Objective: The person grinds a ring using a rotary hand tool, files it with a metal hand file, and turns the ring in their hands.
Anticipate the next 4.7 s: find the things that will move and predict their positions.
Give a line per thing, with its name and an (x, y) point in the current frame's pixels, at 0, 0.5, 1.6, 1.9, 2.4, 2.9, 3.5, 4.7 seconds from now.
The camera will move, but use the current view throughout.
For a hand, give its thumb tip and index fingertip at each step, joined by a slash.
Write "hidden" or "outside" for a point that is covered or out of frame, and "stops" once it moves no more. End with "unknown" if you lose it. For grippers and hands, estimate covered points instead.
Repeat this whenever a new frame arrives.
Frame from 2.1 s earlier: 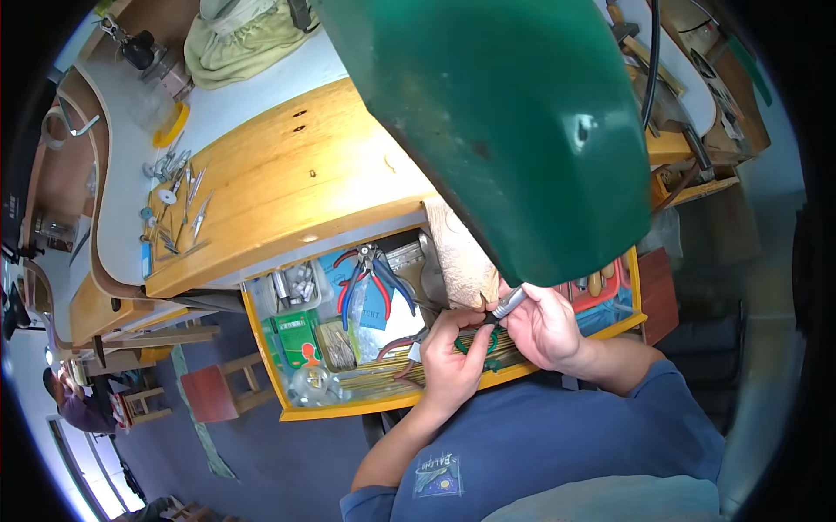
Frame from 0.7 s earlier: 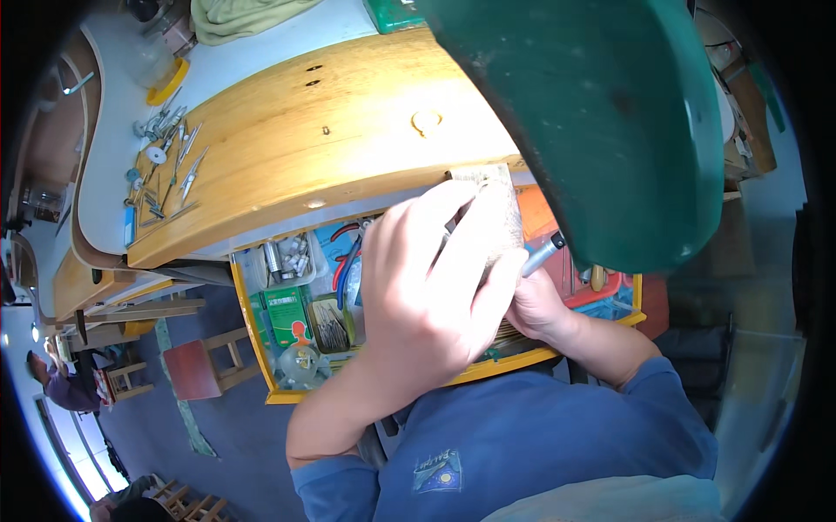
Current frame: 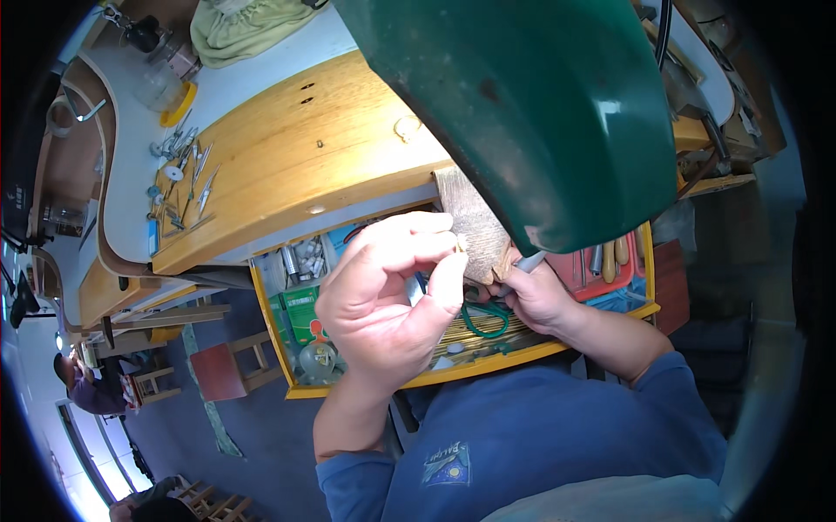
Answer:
gold ring: (460, 247) (476, 259) (460, 257) (460, 262) (479, 268) (479, 268) (458, 259) (460, 262)
silver rotary tool handpiece: (530, 262) (550, 324) (685, 196) (691, 182) (597, 231) (502, 274) hidden (502, 276)
left hand: (458, 265)/(445, 244) (465, 271)/(443, 247) (462, 276)/(440, 259) (462, 278)/(439, 266) (470, 282)/(452, 262) (475, 277)/(465, 247) (463, 274)/(450, 249) (466, 274)/(449, 248)
right hand: (489, 267)/(493, 278) (511, 387)/(508, 378) (515, 262)/(497, 234) (519, 264)/(501, 237) (527, 270)/(510, 237) (526, 274)/(514, 243) (520, 259)/(502, 238) (512, 259)/(503, 239)

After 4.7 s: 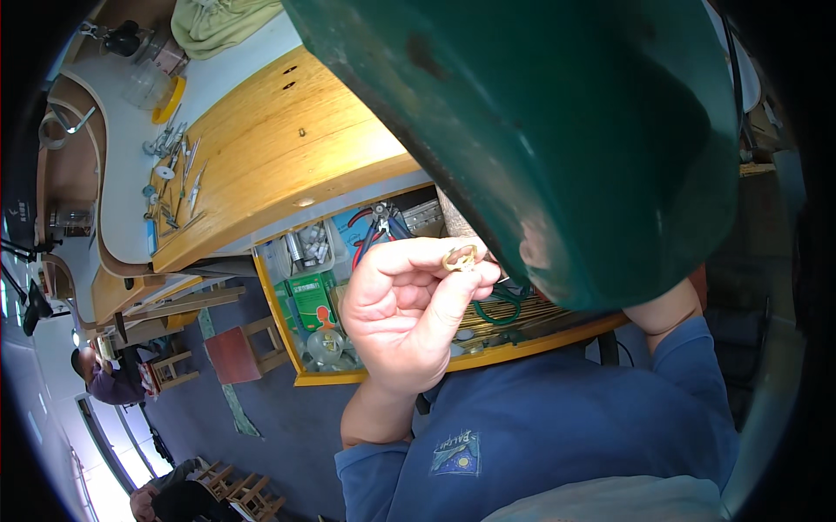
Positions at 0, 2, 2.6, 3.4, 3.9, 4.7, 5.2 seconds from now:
gold ring: (458, 258) (453, 250) (451, 266) (450, 260) (448, 266) (471, 287) (473, 284)
silver rotary tool handpiece: (504, 277) (506, 282) (510, 283) (511, 281) (505, 284) (624, 248) (527, 297)
left hand: (466, 271)/(446, 244) (466, 281)/(438, 250) (471, 283)/(440, 263) (451, 289)/(438, 259) (443, 293)/(437, 266) (481, 304)/(463, 283) (484, 301)/(461, 264)
right hand: (516, 257)/(506, 235) (526, 253)/(492, 197) (531, 263)/(499, 201) (524, 258)/(497, 208) (527, 259)/(500, 223) (538, 288)/(527, 267) (517, 281)/(504, 264)

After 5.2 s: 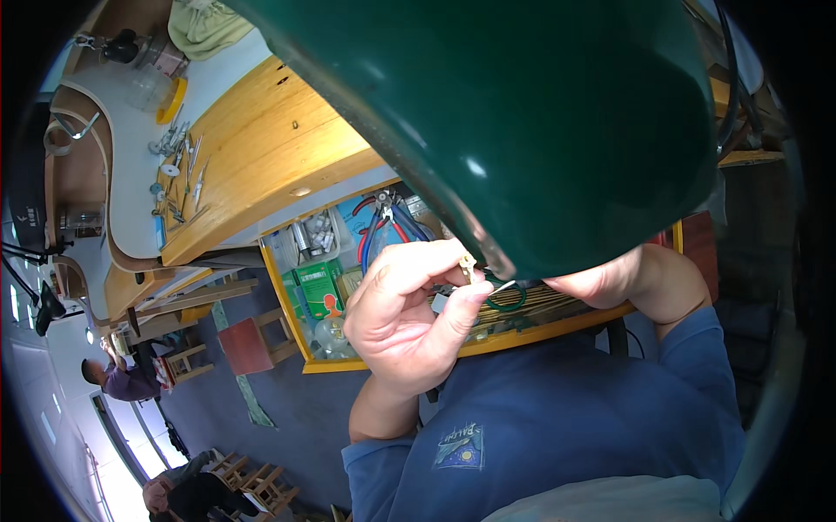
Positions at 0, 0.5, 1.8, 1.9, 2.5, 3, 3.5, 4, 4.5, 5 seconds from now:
silver rotary tool handpiece: (520, 281) (520, 278) (493, 276) (493, 276) (609, 239) (607, 259) (599, 258) (600, 257) (616, 228) (623, 211)
right hand: (510, 264)/(496, 247) (503, 261)/(490, 246) (521, 262)/(513, 234) (519, 262)/(513, 234) (524, 262)/(513, 241) (517, 297)/(497, 257) (511, 303)/(500, 258) (511, 304)/(499, 260) (523, 271)/(513, 255) (504, 250)/(507, 243)

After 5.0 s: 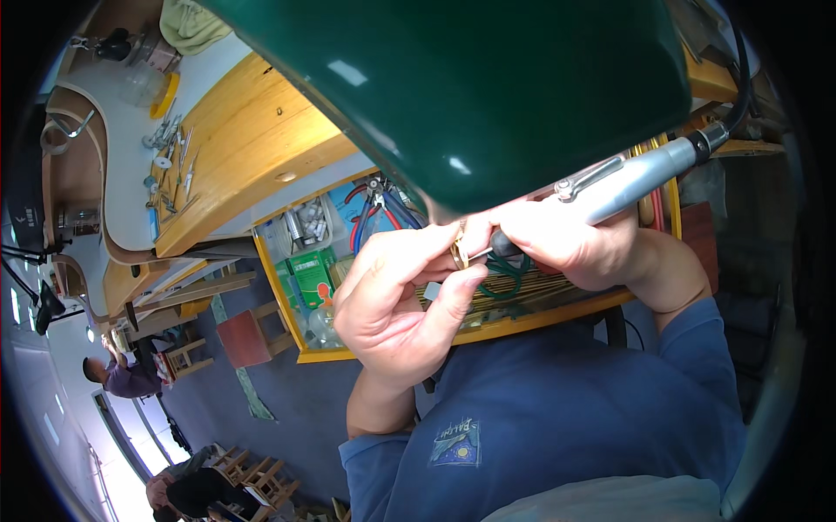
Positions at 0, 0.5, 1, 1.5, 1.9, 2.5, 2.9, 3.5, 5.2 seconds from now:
silver rotary tool handpiece: (614, 188) (613, 188) (607, 190) (508, 234) (504, 238) (501, 241) stops
left hand: (471, 270)/(438, 219) (473, 266)/(450, 254) (467, 254)/(446, 247) (472, 251)/(452, 244) (474, 252)/(453, 245) (474, 255)/(451, 248) stops
right hand: (490, 229)/(493, 222) (500, 244)/(499, 220) (516, 220)/(495, 234) (517, 211)/(488, 222) (508, 225)/(485, 230) (505, 233)/(482, 240) (508, 229)/(485, 233) (501, 228)/(482, 234) (490, 245)/(490, 234)

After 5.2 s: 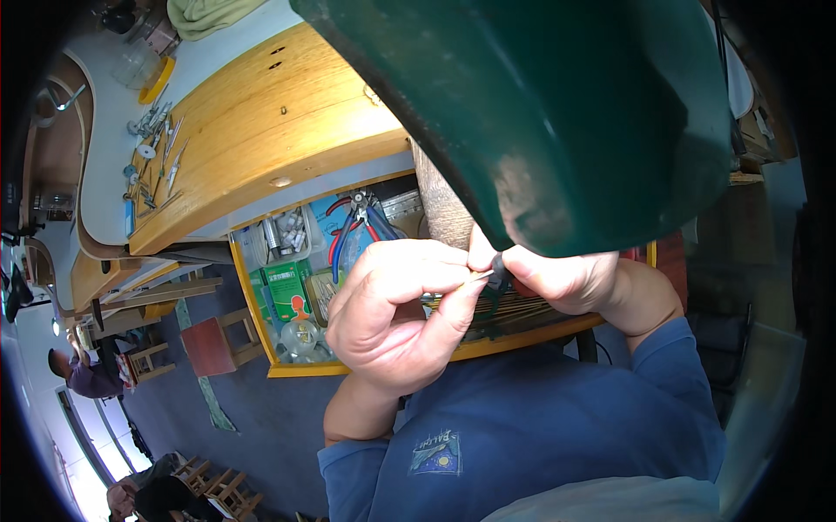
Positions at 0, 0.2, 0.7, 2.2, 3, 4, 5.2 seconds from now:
silver rotary tool handpiece: (498, 264) (497, 263) (497, 264) (499, 265) (497, 267) (577, 250) (579, 251)
right hand: (493, 268)/(491, 257) (497, 273)/(492, 257) (492, 267)/(493, 255) (495, 276)/(497, 257) (497, 271)/(503, 249) (487, 273)/(501, 244) (495, 286)/(494, 250)

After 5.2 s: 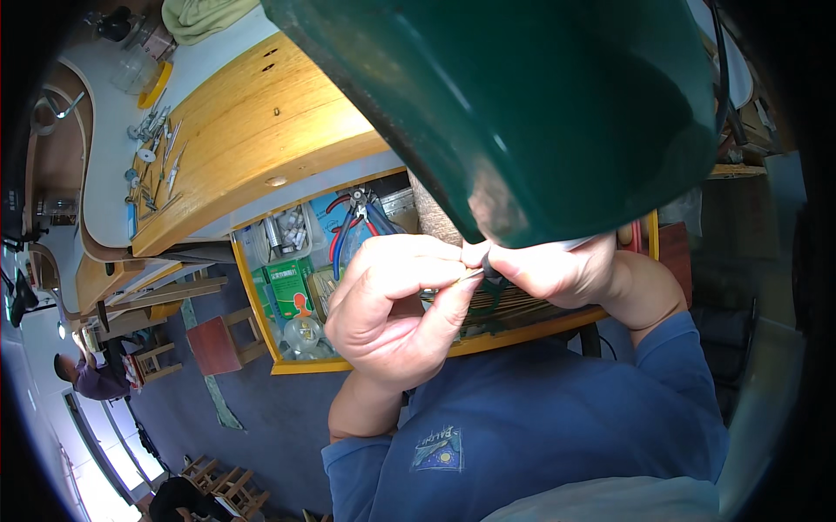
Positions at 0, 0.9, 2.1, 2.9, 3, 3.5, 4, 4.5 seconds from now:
silver rotary tool handpiece: (572, 244) (582, 234) (589, 231) (596, 228) (594, 227) (585, 233) stops
right hand: (486, 281)/(486, 244) (489, 260)/(502, 231) (483, 274)/(490, 234) (492, 281)/(496, 233) (492, 280)/(496, 226) (488, 268)/(498, 221) (486, 267)/(494, 229) (487, 269)/(492, 230)

